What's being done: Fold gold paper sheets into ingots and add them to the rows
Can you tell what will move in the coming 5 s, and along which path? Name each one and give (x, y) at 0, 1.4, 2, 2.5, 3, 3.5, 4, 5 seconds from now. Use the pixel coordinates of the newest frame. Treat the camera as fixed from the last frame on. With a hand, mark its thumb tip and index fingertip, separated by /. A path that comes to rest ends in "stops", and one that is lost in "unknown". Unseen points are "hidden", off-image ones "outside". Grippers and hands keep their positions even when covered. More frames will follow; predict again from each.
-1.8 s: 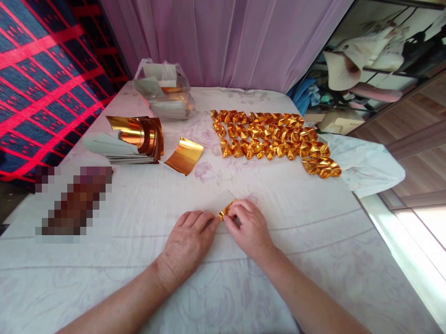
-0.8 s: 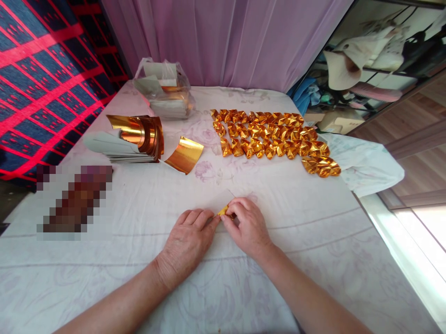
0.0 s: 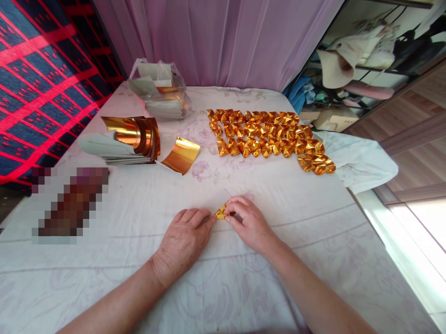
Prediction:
partly folded gold foil paper: (221, 210) (220, 210) (221, 209) (224, 208) (228, 204) (222, 194) (219, 186) (217, 200)
left hand: (209, 227)/(215, 218) (212, 231)/(215, 219) (206, 229)/(211, 217) (209, 226)/(211, 214) (220, 230)/(225, 218) (214, 221)/(219, 204) (212, 210)/(213, 191) (208, 212)/(212, 197)
right hand: (228, 215)/(224, 217) (231, 215)/(225, 216) (232, 215)/(225, 215) (243, 215)/(231, 213) (250, 207)/(241, 199) (245, 208)/(234, 202) (238, 201)/(229, 189) (228, 199)/(217, 197)

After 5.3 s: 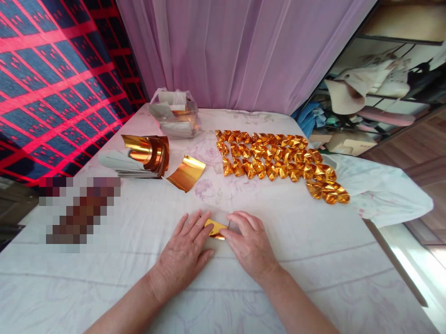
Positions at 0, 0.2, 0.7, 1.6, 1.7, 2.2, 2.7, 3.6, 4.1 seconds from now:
left hand: (208, 245)/(213, 228) (208, 255)/(214, 232) (209, 258)/(215, 240) (209, 255)/(217, 235) (209, 257)/(217, 236) (214, 257)/(218, 234) (216, 258)/(218, 234) (216, 257)/(217, 235) (213, 255)/(216, 235)
right hand: (227, 232)/(220, 232) (223, 241)/(217, 241) (225, 238)/(221, 238) (223, 230)/(226, 235) (224, 229)/(225, 234) (227, 230)/(227, 235) (226, 230)/(228, 235) (222, 232)/(223, 233) (229, 230)/(222, 231)

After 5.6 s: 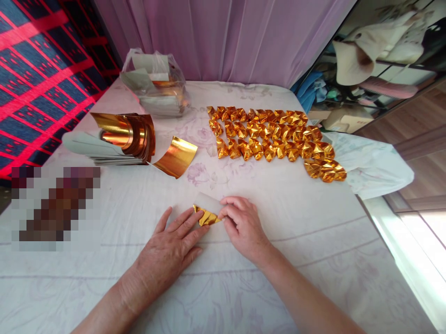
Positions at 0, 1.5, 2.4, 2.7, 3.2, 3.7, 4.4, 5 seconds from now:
partly folded gold foil paper: (208, 212) (206, 219) (215, 227) (216, 228) (215, 223) (214, 221) (214, 218) (215, 217)
left hand: (201, 243)/(206, 228) (195, 221)/(199, 213) (205, 227)/(210, 223) (208, 229)/(212, 226) (205, 224)/(204, 227) (204, 221)/(203, 223) (202, 221)/(203, 220) (202, 221)/(206, 222)
right hand: (229, 217)/(219, 219) (220, 225)/(214, 218) (226, 224)/(215, 221) (226, 225)/(217, 223) (225, 220)/(226, 224) (227, 217)/(230, 222) (227, 213)/(230, 220) (227, 215)/(223, 217)

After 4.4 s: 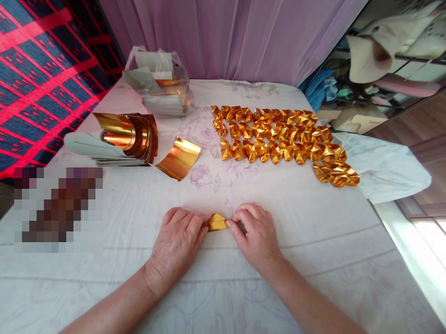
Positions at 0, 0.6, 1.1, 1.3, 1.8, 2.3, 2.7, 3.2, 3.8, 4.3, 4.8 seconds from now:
left hand: (205, 226)/(206, 225) (204, 226)/(209, 227) (211, 227)/(207, 227) (210, 227)/(207, 227) (203, 225)/(209, 226) (199, 228)/(213, 222) (200, 228)/(212, 218) (203, 228)/(212, 218) (207, 222)/(211, 216) (197, 219)/(206, 214) (206, 257)/(214, 246)
right hand: (231, 218)/(234, 225) (231, 220)/(226, 222) (218, 223)/(225, 223) (220, 223)/(225, 222) (236, 222)/(227, 222) (236, 222)/(220, 217) (234, 223)/(215, 214) (237, 222)/(220, 208) (242, 220)/(224, 207) (235, 222)/(220, 220) (224, 233)/(218, 234)

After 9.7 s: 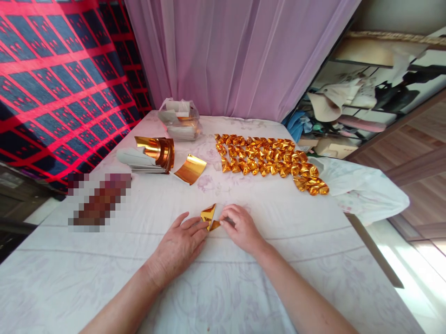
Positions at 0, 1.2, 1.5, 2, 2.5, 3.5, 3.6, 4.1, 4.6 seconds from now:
left hand: (203, 239)/(208, 235) (209, 222)/(212, 211) (204, 223)/(212, 220) (202, 233)/(213, 226) (203, 242)/(217, 232) (206, 244)/(223, 229) stops
right hand: (225, 220)/(221, 222) (235, 219)/(223, 208) (232, 218)/(223, 216) (225, 232)/(218, 235) (227, 229)/(223, 233) (225, 226)/(224, 228) (225, 226)/(224, 227) stops

